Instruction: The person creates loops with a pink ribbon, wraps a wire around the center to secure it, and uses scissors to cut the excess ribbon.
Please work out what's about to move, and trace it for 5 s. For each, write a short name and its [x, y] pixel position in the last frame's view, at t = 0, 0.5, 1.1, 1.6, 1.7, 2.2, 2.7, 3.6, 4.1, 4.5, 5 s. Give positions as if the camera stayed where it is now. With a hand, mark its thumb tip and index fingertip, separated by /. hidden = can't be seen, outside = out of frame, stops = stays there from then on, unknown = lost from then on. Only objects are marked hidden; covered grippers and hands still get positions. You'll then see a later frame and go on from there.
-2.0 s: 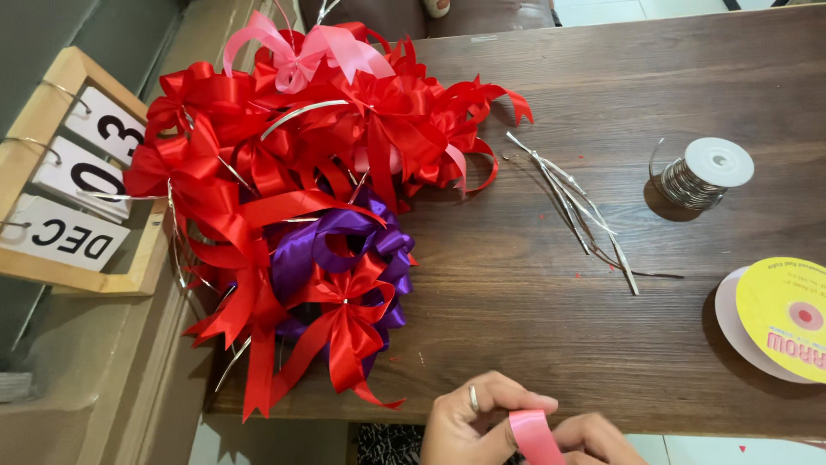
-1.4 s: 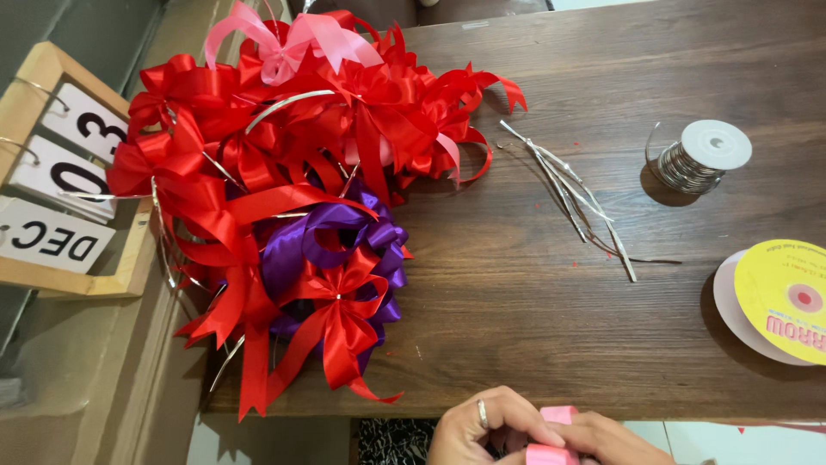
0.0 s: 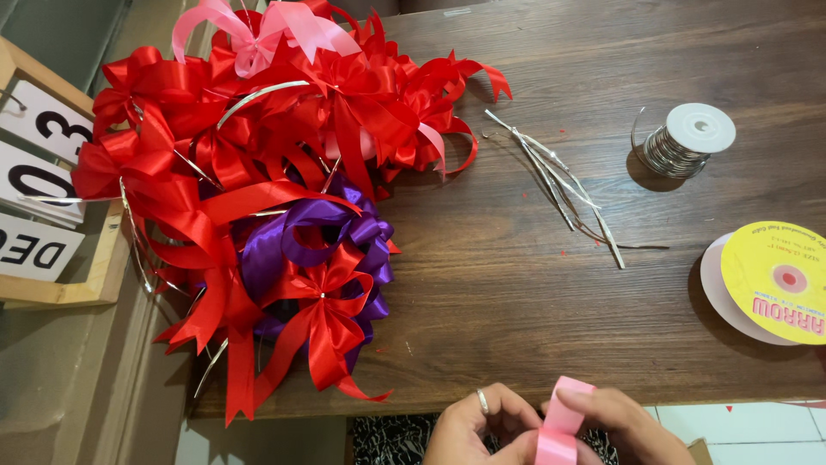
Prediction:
pink satin ribbon: [561, 424] [573, 429] [565, 432] [591, 431] [590, 433] [576, 438] [573, 441] [569, 437] [572, 441] stops
left hand: [551, 432]/[535, 432] [545, 432]/[538, 430] [548, 430]/[544, 437] [573, 444]/[567, 444] [567, 444]/[563, 451] [562, 448]/[551, 443] [559, 446]/[547, 441] [554, 439]/[546, 441] [558, 455]/[549, 451] [566, 462]/[561, 452] outside/[565, 460]
right hand: [563, 445]/[555, 399] [580, 436]/[567, 388] [568, 439]/[566, 395] [603, 447]/[594, 402] [609, 455]/[597, 404] outside/[580, 406] [588, 451]/[580, 403] [577, 453]/[578, 420] outside/[579, 435] outside/[594, 447] outside/[595, 457]

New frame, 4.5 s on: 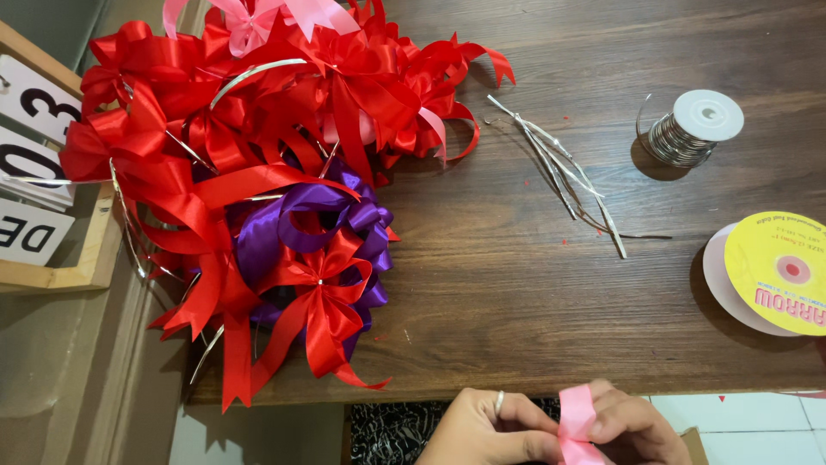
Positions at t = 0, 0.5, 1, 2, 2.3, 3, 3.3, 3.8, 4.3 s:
pink satin ribbon: [577, 430] [576, 434] [563, 446] [563, 441] [576, 436] [563, 431] [581, 447] [546, 451] hidden
left hand: [565, 452]/[560, 441] [560, 463]/[563, 449] outside outside/[567, 464] [565, 462]/[564, 453] [559, 447]/[546, 439] [547, 444]/[544, 443] unknown
right hand: [607, 458]/[594, 437] [585, 460]/[595, 447] outside/[588, 462] [601, 464]/[571, 416] [580, 459]/[592, 419] [575, 443]/[585, 412] outside/[565, 424] [574, 464]/outside outside

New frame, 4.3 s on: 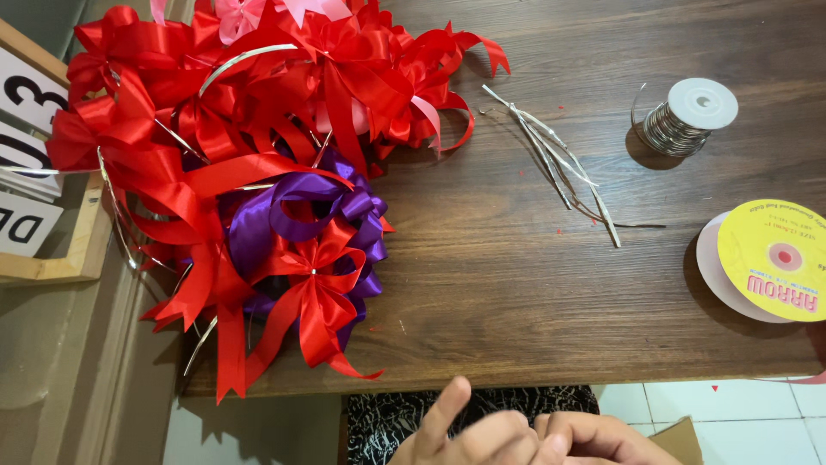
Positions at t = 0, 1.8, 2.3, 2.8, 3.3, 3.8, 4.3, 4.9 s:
pink satin ribbon: hidden hidden [577, 455] [533, 437] [568, 417] [546, 399] [544, 400] [544, 407]

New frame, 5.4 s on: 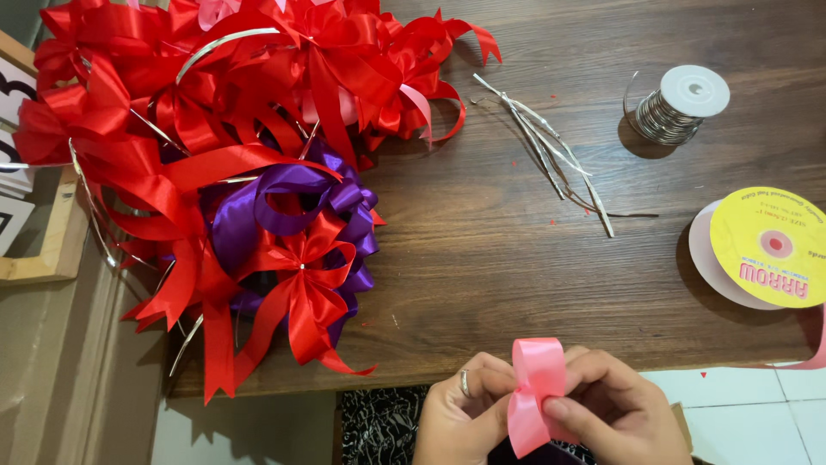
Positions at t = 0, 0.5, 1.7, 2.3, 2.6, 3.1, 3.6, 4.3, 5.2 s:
pink satin ribbon: [536, 395] [532, 393] [532, 395] [528, 396] [530, 399] [530, 398] [529, 379] [531, 403] [534, 417]
left hand: [529, 398]/[523, 399] [534, 397]/[523, 400] [528, 392]/[520, 400] [531, 396]/[522, 408] [531, 398]/[520, 408] [526, 397]/[515, 406] [525, 394]/[519, 391] [534, 404]/[525, 391] [542, 436]/[536, 430]
right hand: [552, 407]/[557, 396] [551, 406]/[554, 394] [549, 409]/[541, 395] [546, 411]/[547, 392] [547, 412]/[549, 400] [546, 408]/[544, 388] [549, 395]/[552, 386] [565, 405]/[551, 380] [598, 390]/[571, 364]

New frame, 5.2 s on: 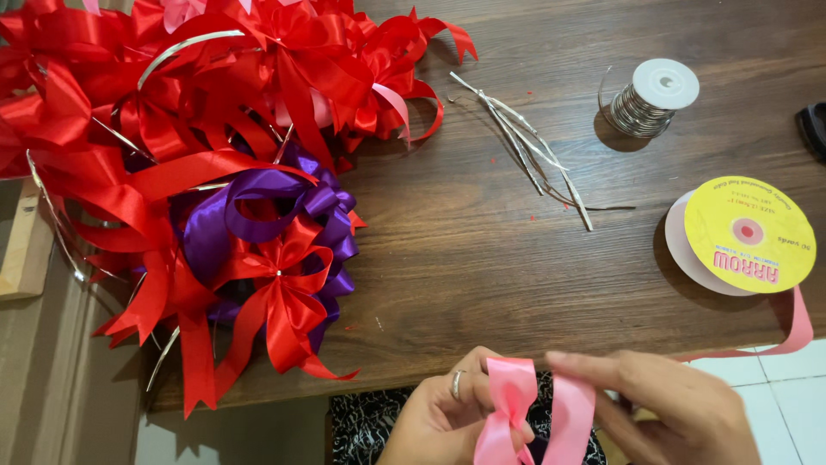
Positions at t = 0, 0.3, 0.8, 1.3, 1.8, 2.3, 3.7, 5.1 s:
pink satin ribbon: [516, 416] [511, 407] [522, 412] [514, 364] [516, 357] [508, 375] [514, 414] [509, 391]
left hand: [524, 435]/[518, 430] [523, 430]/[514, 423] [528, 438]/[518, 432] [519, 381]/[500, 384] [517, 372]/[505, 374] [507, 386]/[482, 389] [513, 421]/[507, 412] [512, 397]/[506, 386]
right hand: [579, 385]/[552, 361] [579, 433]/[536, 389] [554, 420]/[547, 384] [527, 406]/[541, 389] [527, 396]/[537, 384] [557, 408]/[551, 380] [534, 409]/[527, 344] [529, 392]/[525, 379]

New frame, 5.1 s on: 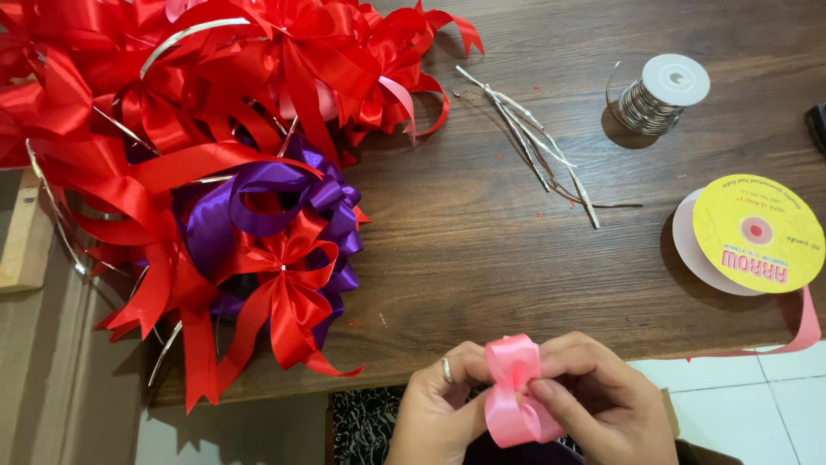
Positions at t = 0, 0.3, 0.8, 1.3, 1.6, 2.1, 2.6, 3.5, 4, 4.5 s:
pink satin ribbon: [515, 389] [511, 383] [513, 385] [515, 384] [521, 394] [518, 400] [519, 409] [538, 450] [488, 403] [453, 406]
left hand: [518, 394]/[512, 384] [511, 386]/[503, 376] [513, 384]/[508, 380] [516, 384]/[510, 375] [520, 387]/[512, 388] [517, 395]/[505, 391] [520, 407]/[506, 400] [486, 433]/[477, 435] [470, 424]/[518, 409] [487, 406]/[516, 413]
right hand: [535, 390]/[532, 377] [530, 390]/[533, 378] [527, 394]/[526, 384] [531, 389]/[526, 382] [530, 391]/[538, 394] [532, 401]/[528, 400] [528, 399]/[528, 394] [544, 451]/[508, 429] [582, 420]/[619, 434] [686, 460]/outside

